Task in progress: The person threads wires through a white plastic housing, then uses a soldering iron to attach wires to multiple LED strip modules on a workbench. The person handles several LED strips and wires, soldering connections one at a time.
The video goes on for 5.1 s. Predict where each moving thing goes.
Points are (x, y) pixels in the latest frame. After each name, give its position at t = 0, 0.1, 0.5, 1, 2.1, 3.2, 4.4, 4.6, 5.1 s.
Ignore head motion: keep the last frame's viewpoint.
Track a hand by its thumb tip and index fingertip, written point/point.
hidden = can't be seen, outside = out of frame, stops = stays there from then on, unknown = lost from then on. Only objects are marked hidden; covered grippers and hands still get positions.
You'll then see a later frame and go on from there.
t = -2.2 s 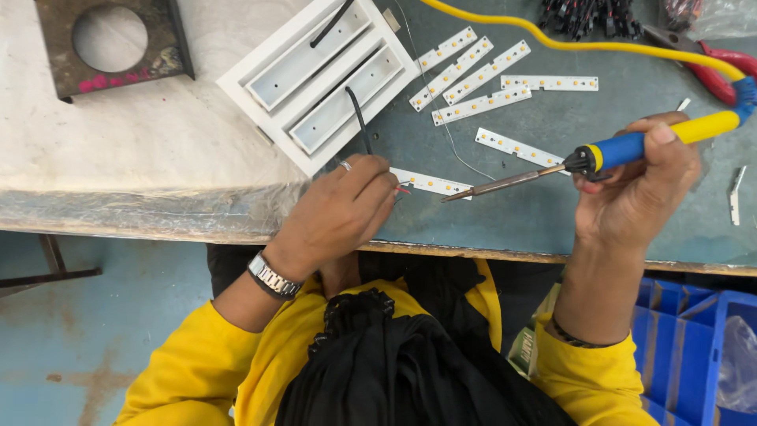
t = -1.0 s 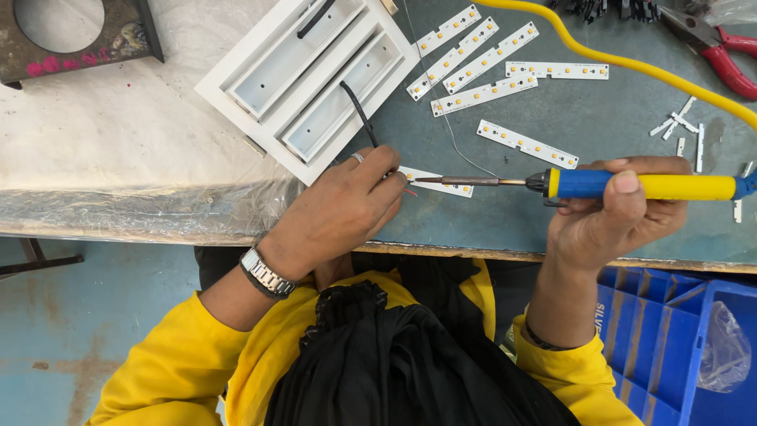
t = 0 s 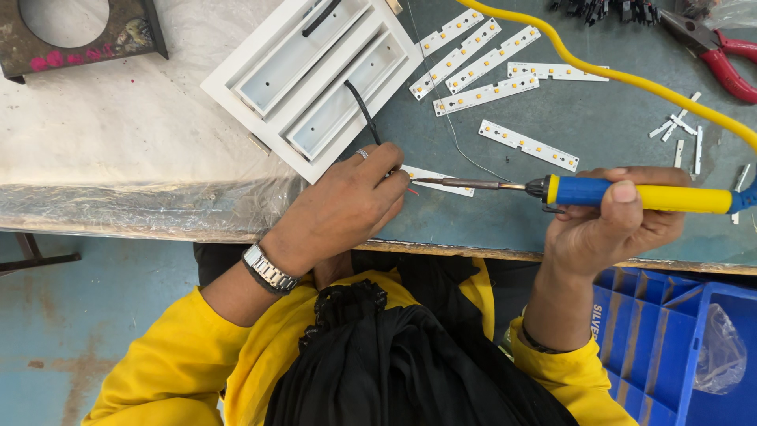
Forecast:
blue and yellow soldering iron: (580, 192) (579, 193) (576, 195) (571, 208) (576, 216) (612, 195) (564, 188) (547, 193) (529, 200)
black sheathed wire: (364, 111) (364, 111) (364, 111) (364, 109) (368, 109) (364, 110) (351, 104) (349, 103) (350, 94)
left hand: (400, 200)/(396, 184) (402, 200)/(395, 186) (400, 200)/(394, 187) (400, 199)/(396, 183) (402, 199)/(397, 182) (398, 194)/(388, 190) (391, 161)/(380, 168) (391, 163)/(380, 167) (394, 145)/(383, 153)
right hand: (628, 185)/(617, 188) (628, 187)/(613, 190) (622, 190)/(608, 193) (615, 203)/(618, 201) (619, 216)/(629, 205) (673, 198)/(647, 192) (585, 198)/(594, 184) (564, 202)/(582, 197) (550, 210)/(552, 195)

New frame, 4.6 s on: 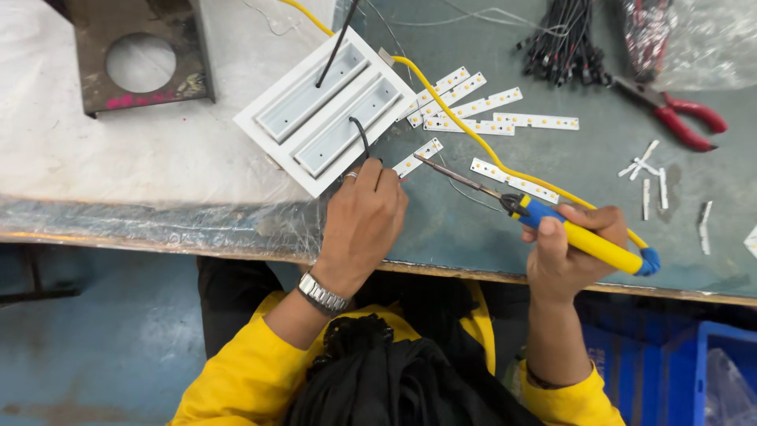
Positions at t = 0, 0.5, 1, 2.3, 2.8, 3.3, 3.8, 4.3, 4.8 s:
blue and yellow soldering iron: (538, 214) (522, 221) (518, 218) (513, 219) stops
black sheathed wire: (363, 135) (364, 128) (367, 126) (372, 121) stops
left hand: (398, 187)/(388, 190) (401, 172)/(391, 178) (400, 176)/(394, 176) stops
right hand: (553, 220)/(570, 218) (542, 229)/(543, 217) (534, 225)/(537, 215) (529, 225)/(529, 216) (523, 224)/(525, 217) (521, 226)/(523, 216) (521, 223)/(524, 215) (528, 223)/(527, 213) (527, 222)/(527, 214)

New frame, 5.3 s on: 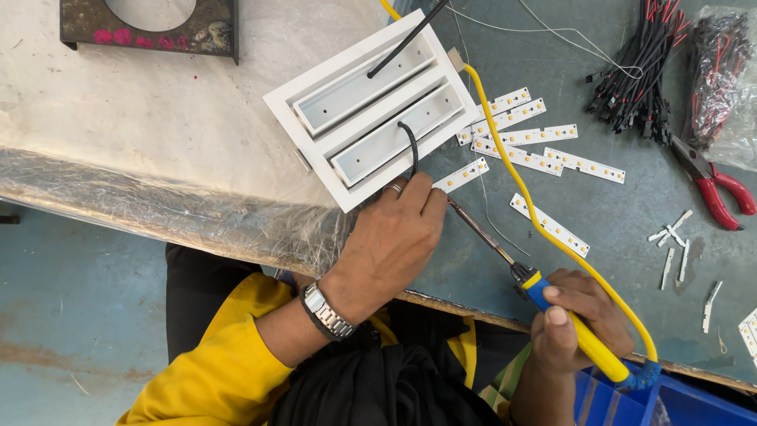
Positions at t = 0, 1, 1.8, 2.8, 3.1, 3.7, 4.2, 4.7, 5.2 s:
blue and yellow soldering iron: (541, 292) (541, 291) (561, 283) (575, 307) (573, 292) (599, 290) (694, 253) (548, 251) (513, 249)
white LED strip: (459, 176) (459, 176) (459, 176) (478, 225) (469, 233) (489, 233) (496, 233) (433, 258) (430, 263)
black sheathed wire: (414, 144) (413, 146) (411, 143) (397, 183) (397, 179) (392, 176) (397, 175) stops
left hand: (423, 216)/(423, 210) (422, 215)/(422, 210) (422, 213)/(422, 209) (443, 248)/(432, 238) (457, 238)/(445, 233) (468, 230)/(457, 225) (480, 224)/(480, 207) (411, 257)/(413, 254) (419, 259)/(424, 252)
right hand: (558, 307)/(558, 292) (556, 302)/(556, 286) (581, 299)/(582, 281) (573, 369)/(603, 309) (471, 307)/(541, 305) (457, 260)/(561, 310) (520, 240)/(643, 283) (472, 266)/(520, 275) (451, 283)/(488, 275)

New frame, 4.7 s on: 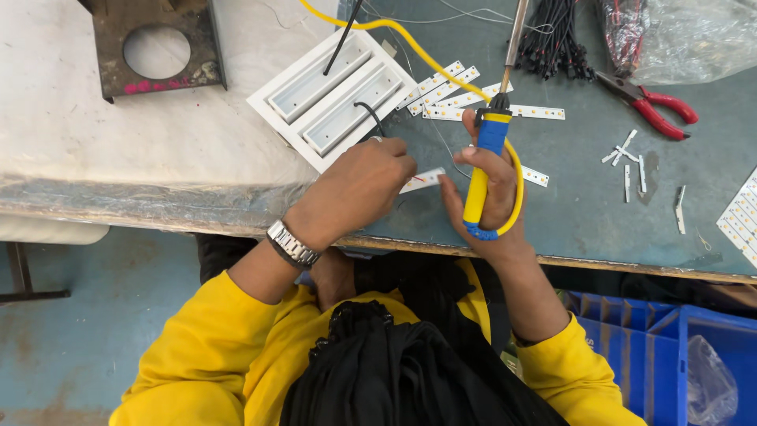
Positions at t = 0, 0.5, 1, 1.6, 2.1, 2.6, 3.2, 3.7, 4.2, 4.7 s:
blue and yellow soldering iron: (492, 137) (470, 149) (461, 137) (459, 134) (459, 136) (480, 132) (590, 136) (601, 129) (598, 134) (618, 160)
right hand: (446, 176)/(471, 154) (434, 197)/(452, 167) (425, 187)/(441, 153) (422, 182)/(440, 149) (424, 184)/(440, 151) (438, 180)/(461, 147) (651, 138)/(599, 125) (630, 122)/(604, 113) (626, 126)/(601, 119) (654, 138)/(623, 155)

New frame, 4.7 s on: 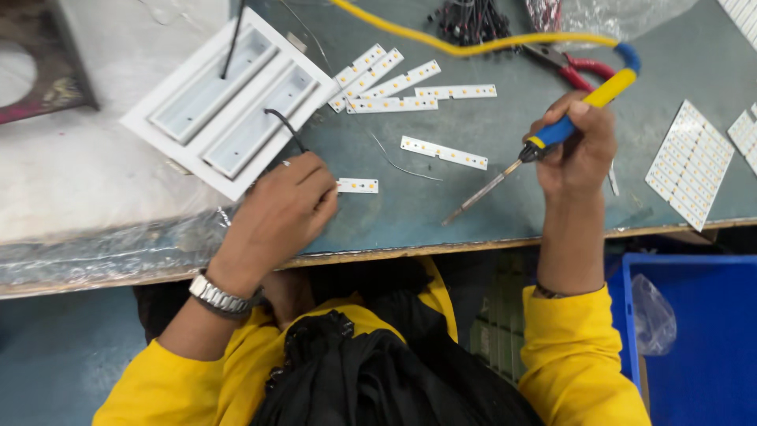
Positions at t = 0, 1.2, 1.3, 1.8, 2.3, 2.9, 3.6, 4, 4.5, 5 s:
blue and yellow soldering iron: (554, 134) (569, 132) (569, 132) (569, 140) (572, 139) (567, 136) (576, 116) (564, 99) (567, 119) (570, 125)
right hand: (584, 108)/(557, 128) (604, 110)/(608, 102) (603, 111)/(603, 106) (606, 126)/(602, 116) (608, 126)/(609, 107) (602, 121)/(598, 110) (614, 95)/(590, 109) (589, 79)/(562, 89) (598, 97)/(579, 102) (604, 106)/(591, 111)

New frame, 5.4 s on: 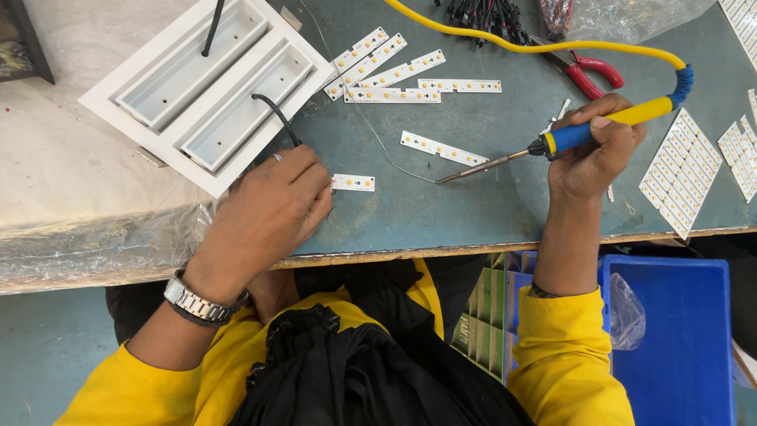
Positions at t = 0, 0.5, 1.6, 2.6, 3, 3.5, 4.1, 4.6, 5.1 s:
blue and yellow soldering iron: (570, 137) (575, 133) (546, 141) (496, 167) (489, 180) (476, 181) stops
left hand: (328, 190)/(317, 187) (330, 193)/(315, 191) (335, 183)/(324, 180) (343, 174)/(333, 172) (340, 173)/(328, 174) (336, 173)/(327, 176) (334, 173)/(325, 175) (337, 174)/(330, 173) (332, 169)/(330, 170)
right hand: (607, 121)/(590, 125) (607, 110)/(584, 123) (581, 138)/(551, 138) (530, 165)/(514, 163) (520, 176)/(507, 173) (505, 178)/(495, 175) stops

